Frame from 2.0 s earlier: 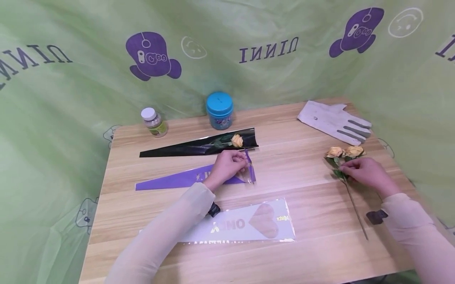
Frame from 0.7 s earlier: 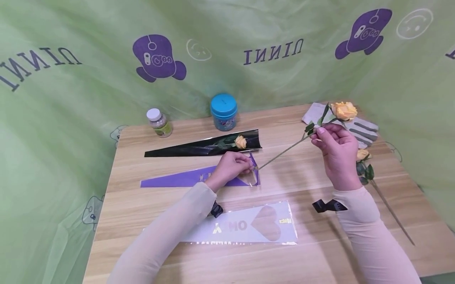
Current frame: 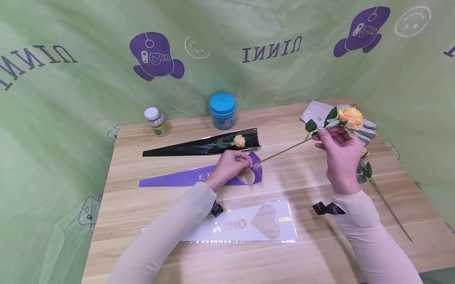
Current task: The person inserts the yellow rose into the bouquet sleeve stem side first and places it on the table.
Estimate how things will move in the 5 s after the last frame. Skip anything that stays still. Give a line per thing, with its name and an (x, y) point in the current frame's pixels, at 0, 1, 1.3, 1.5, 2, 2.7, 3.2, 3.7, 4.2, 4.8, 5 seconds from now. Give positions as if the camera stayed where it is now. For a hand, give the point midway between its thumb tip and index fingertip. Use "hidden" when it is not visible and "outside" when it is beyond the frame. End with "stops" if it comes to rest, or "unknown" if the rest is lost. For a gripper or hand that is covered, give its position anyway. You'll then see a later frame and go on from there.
yellow rose: (318, 134) (306, 145) (304, 148) (301, 149) (292, 151) (288, 154) (283, 155) (281, 158) (278, 159) stops
right hand: (325, 129) (312, 144) (310, 146) (307, 146) (299, 148) (293, 153) (287, 155) (285, 157) (282, 159) stops

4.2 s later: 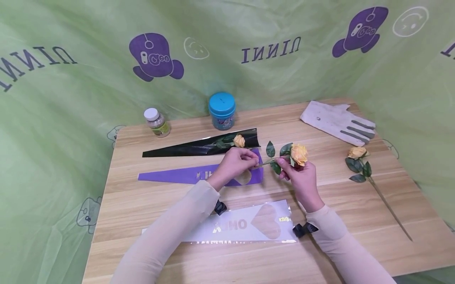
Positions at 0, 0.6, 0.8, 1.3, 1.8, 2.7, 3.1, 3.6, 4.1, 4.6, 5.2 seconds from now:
yellow rose: (278, 159) (276, 160) (275, 159) (271, 160) (268, 163) (266, 163) (263, 163) (261, 162) stops
right hand: (282, 159) (280, 160) (279, 160) (274, 162) (272, 164) (281, 162) (284, 162) (284, 160) (282, 163) (275, 161) (272, 162)

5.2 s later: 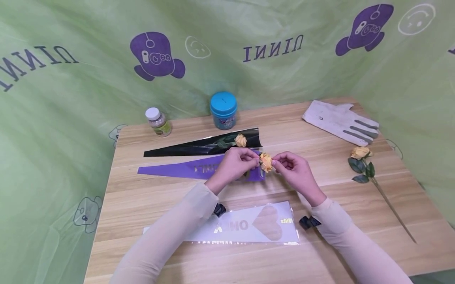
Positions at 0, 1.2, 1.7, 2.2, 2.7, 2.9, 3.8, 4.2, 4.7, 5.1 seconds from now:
yellow rose: (259, 163) (257, 164) (256, 164) hidden hidden hidden hidden (229, 163) (238, 164) (240, 163)
left hand: (260, 161) (262, 162) (260, 161) (261, 161) (263, 160) (262, 159) (252, 157) (230, 169) (237, 174) (238, 172)
right hand: (274, 162) (266, 167) (266, 167) (266, 167) (261, 165) (260, 165) (257, 168) (256, 164) (266, 164) (267, 161)

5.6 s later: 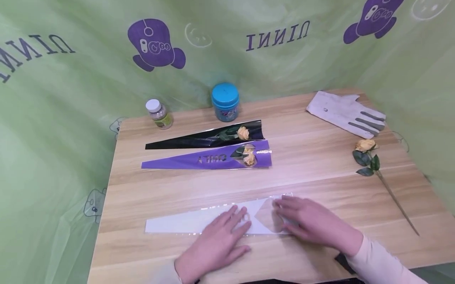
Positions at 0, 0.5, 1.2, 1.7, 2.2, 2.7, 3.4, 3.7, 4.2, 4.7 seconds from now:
white bouquet sleeve: (220, 219) (214, 201) (209, 190) (208, 191) (209, 191) (207, 190) stops
left hand: (250, 234) (237, 222) (246, 207) unknown
right hand: (280, 217) (261, 215) (267, 192) (272, 190) (276, 180) (273, 185) (269, 187) (268, 186) (265, 188) (261, 189)

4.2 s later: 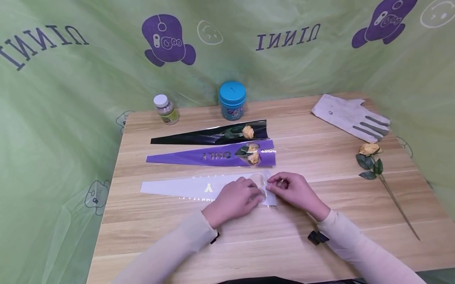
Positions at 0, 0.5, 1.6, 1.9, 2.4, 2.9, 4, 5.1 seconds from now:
yellow rose: (377, 170) (377, 170) (377, 170) (378, 172) (372, 173) (340, 152) (329, 162) (312, 164)
white bouquet sleeve: (210, 188) (208, 189) (204, 189) (204, 188) (205, 188) (204, 187) (204, 187) (201, 185)
left hand: (263, 198) (264, 186) (262, 187) (262, 187) (262, 184) stops
right hand: (268, 186) (264, 187) (382, 156) (384, 166) (374, 171) (351, 151) (335, 162) (318, 165)

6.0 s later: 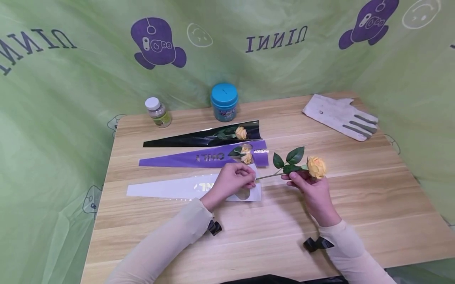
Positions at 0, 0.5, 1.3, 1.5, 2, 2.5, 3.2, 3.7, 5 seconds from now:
yellow rose: (288, 171) (277, 176) (274, 175) (272, 177) (268, 180) (265, 179) (263, 178) (259, 180) (257, 181)
right hand: (294, 172) (282, 177) (280, 178) (277, 181) (273, 182) (277, 184) (283, 184) (276, 180) (267, 181)

